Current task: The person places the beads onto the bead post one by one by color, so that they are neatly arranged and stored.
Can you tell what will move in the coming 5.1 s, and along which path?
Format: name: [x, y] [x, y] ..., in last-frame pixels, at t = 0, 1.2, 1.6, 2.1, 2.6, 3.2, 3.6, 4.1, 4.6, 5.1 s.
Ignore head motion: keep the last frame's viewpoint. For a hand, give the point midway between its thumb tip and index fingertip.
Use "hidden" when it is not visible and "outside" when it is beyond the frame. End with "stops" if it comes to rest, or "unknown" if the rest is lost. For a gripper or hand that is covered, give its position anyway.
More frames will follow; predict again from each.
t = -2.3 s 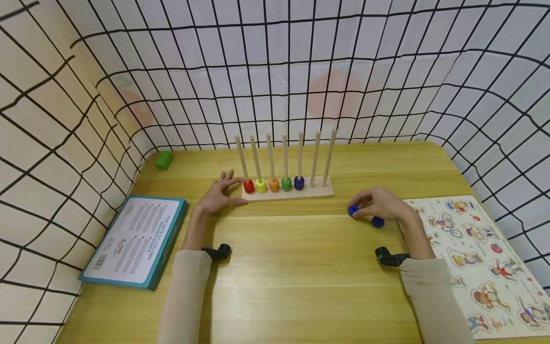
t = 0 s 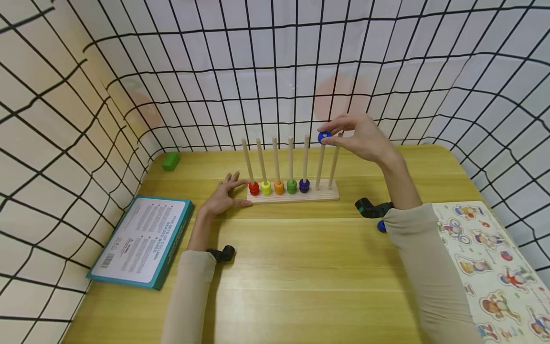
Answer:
blue wooden bead: [324, 137] [316, 187] stops
blue wooden bead: [382, 226] [382, 226] [382, 226] [382, 226] [382, 225] [367, 204] [354, 159] [340, 131] [326, 131] [323, 139]
right hand: [325, 138] [339, 134] [367, 174] [383, 222] [381, 226] [369, 203] [359, 158] [344, 131] [329, 132] [324, 139]

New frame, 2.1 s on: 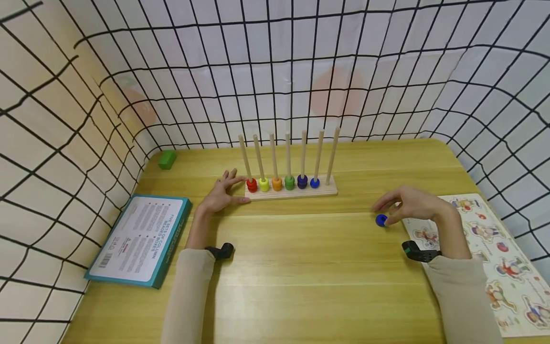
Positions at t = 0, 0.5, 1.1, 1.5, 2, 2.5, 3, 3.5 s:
blue wooden bead: [382, 220] [380, 220] [365, 200] [352, 154] [337, 126] [323, 127] [321, 134] [320, 135]
right hand: [381, 217] [379, 221] [366, 198] [357, 154] [341, 127] [326, 127] [321, 135] [321, 136]

